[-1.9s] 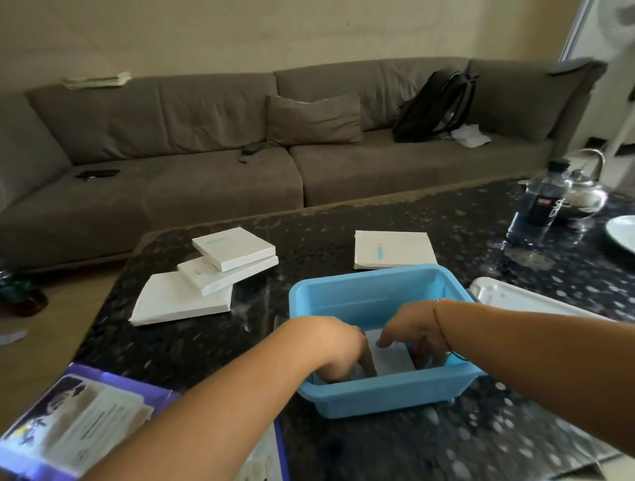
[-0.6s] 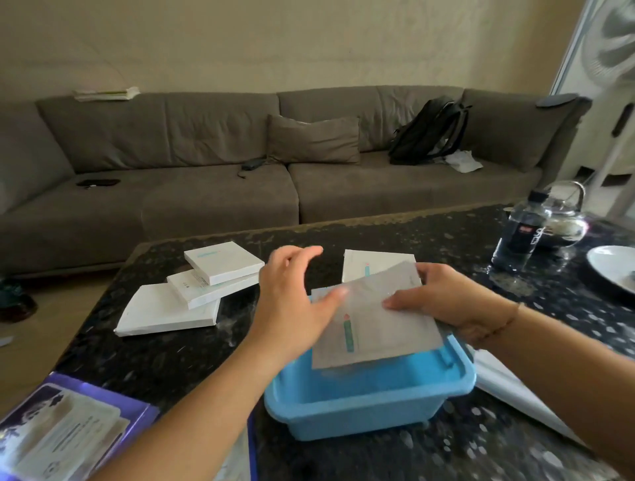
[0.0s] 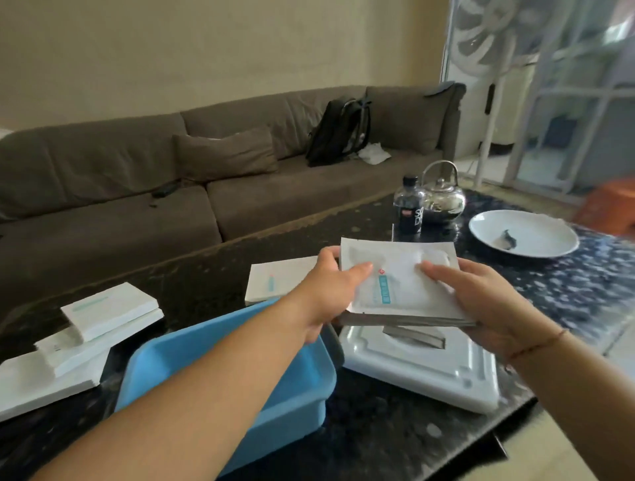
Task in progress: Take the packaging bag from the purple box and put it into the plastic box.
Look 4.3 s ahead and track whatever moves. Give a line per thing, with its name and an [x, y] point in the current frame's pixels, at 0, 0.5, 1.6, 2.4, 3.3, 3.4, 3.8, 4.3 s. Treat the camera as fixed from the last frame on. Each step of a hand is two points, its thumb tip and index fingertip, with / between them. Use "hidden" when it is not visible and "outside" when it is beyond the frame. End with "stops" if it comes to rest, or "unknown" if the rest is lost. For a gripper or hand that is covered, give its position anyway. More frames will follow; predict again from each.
stack of white sachets: [402, 283] [414, 329] [322, 342] stops
purple-edged mask sachet: outside outside outside outside [211, 360] [223, 370] [237, 394] [237, 403]
left hand: [367, 262]/[353, 253] [398, 310]/[384, 313] [26, 446]/[36, 438] outside [153, 325]/[154, 317] [157, 332]/[160, 324] [154, 344]/[156, 341] [154, 347]/[159, 341]
right hand: [418, 268]/[411, 269] [440, 314]/[465, 288] outside outside [254, 322]/[239, 302] [251, 330]/[238, 312] [252, 365]/[241, 350] [247, 390]/[252, 351]

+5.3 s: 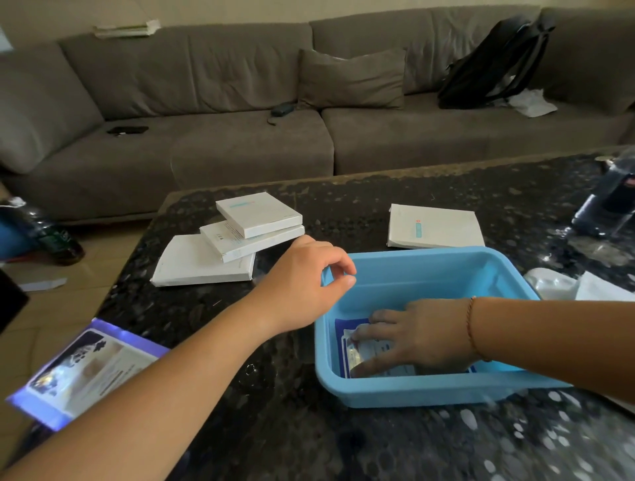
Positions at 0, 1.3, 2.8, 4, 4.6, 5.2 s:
purple cardboard box: [91, 375] [79, 391] [88, 402] [157, 420] stops
purple-edged mask sachet: [392, 352] [405, 341] stops
purple-edged mask sachet: hidden hidden [75, 470] outside [396, 373] [444, 267]
left hand: [354, 273]/[356, 273] [77, 427]/[81, 443] outside/[26, 438] [305, 384]/[326, 379] [370, 315]/[370, 283] [341, 252]/[342, 232]
right hand: [404, 358]/[349, 365] outside outside/[134, 453] outside/[446, 450] [425, 418]/[407, 374] [488, 240]/[487, 239]

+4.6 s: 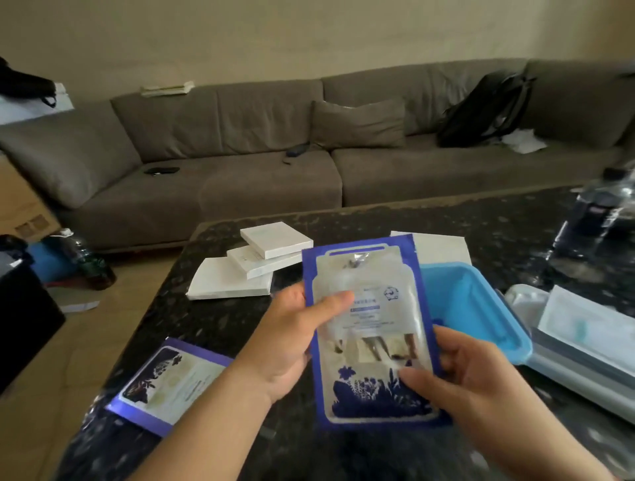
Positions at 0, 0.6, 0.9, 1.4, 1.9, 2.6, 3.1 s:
purple-edged mask sachet: [372, 332] [409, 267] [399, 314] [399, 338] [402, 346] [394, 342] [394, 342]
left hand: [357, 299]/[359, 281] [340, 261]/[341, 247] [357, 276]/[363, 269] [351, 295]/[363, 300] [355, 356]/[374, 333] [338, 289]/[344, 282] [234, 480]/[213, 433]
right hand: [398, 373]/[385, 343] [447, 251]/[443, 250] [417, 288]/[414, 289] [407, 316]/[403, 311] [437, 362]/[406, 343] [396, 288]/[385, 273] [239, 425]/[238, 426]

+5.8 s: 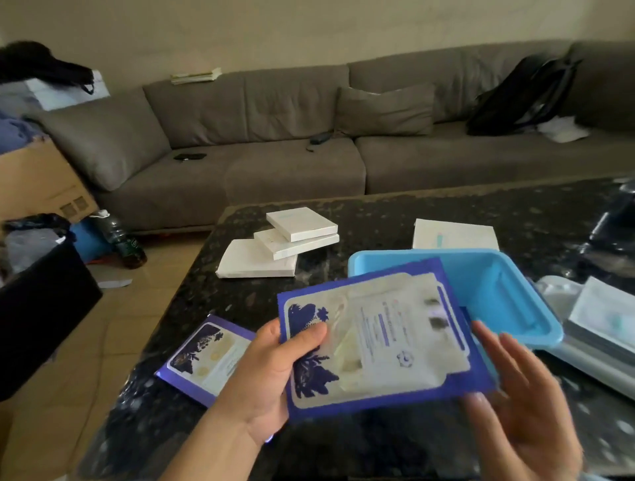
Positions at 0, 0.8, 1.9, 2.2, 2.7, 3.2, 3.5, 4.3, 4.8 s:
purple cardboard box: [216, 365] [216, 365] [216, 365] [216, 365] [216, 365] [216, 365] [216, 365] [210, 334] [206, 338]
purple-edged mask sachet: [379, 339] [402, 287] [422, 326] [422, 329] [420, 334] [396, 322] stops
left hand: [335, 332]/[342, 319] [391, 307]/[395, 283] [377, 279]/[389, 286] [375, 288]/[386, 292] [380, 333]/[391, 322] [310, 392]/[292, 352] [264, 460]/[272, 408] [178, 338]/[185, 358] [166, 346]/[183, 354]
right hand: [428, 368]/[464, 320] [416, 337]/[419, 308] [446, 317]/[447, 297] [454, 308]/[450, 292] [459, 345]/[423, 336] [386, 292]/[385, 295] [310, 397]/[310, 389] [233, 367]/[220, 349] [236, 357]/[227, 355]

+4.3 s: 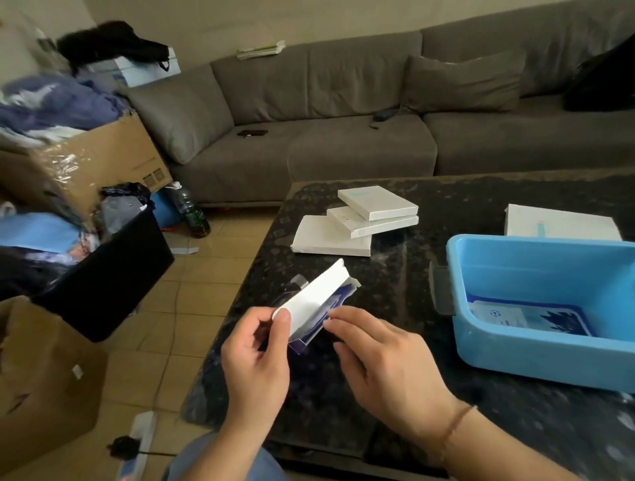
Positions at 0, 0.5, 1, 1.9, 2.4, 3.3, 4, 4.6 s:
purple cardboard box: [313, 305] [313, 309] [311, 305] [349, 323] stops
purple-edged mask sachet: hidden [328, 321] [352, 334] [545, 374] [577, 301] [606, 247] [567, 307] [557, 318]
left hand: [288, 305]/[291, 326] [286, 313]/[289, 322] [286, 312]/[286, 323] [380, 303]/[385, 300] [482, 273]/[496, 270] [486, 225]/[474, 202] [488, 314]/[486, 297] [476, 306]/[479, 309]
right hand: [338, 341]/[323, 321] [338, 332]/[326, 328] [384, 345]/[381, 336] [557, 375]/[550, 366] outside [623, 280]/outside [566, 331]/[563, 298] [587, 342]/[601, 343]

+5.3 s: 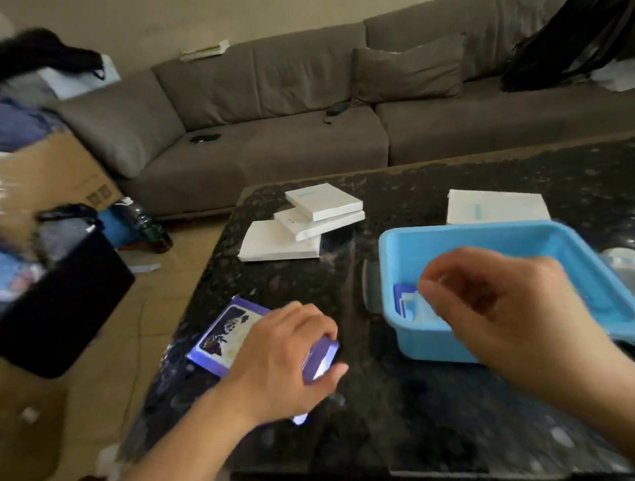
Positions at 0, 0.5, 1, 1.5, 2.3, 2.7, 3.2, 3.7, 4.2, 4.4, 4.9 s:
purple cardboard box: [256, 349] [248, 345] [230, 327] [237, 328] [249, 333] stops
purple-edged mask sachet: hidden hidden hidden [264, 352] [483, 387] [483, 275] [480, 239] [489, 250] [485, 288] [480, 298] [482, 309]
left hand: [348, 362]/[331, 335] [291, 385]/[287, 381] [199, 344]/[219, 334] [198, 348]/[216, 338] [411, 379]/[427, 347] [448, 310]/[452, 277] [500, 261]/[476, 225] [414, 192]/[420, 197] [426, 230]/[431, 220] [447, 294]/[445, 273] [429, 301]/[439, 296]
right hand: [416, 281]/[426, 294] [326, 420]/[332, 411] [252, 362]/[244, 334] [287, 365]/[283, 351] [534, 368]/[542, 354] [502, 324]/[492, 291] [528, 288]/[507, 263] [544, 243]/[536, 216] [512, 260]/[501, 235] [501, 278]/[488, 250] [516, 306]/[518, 302]

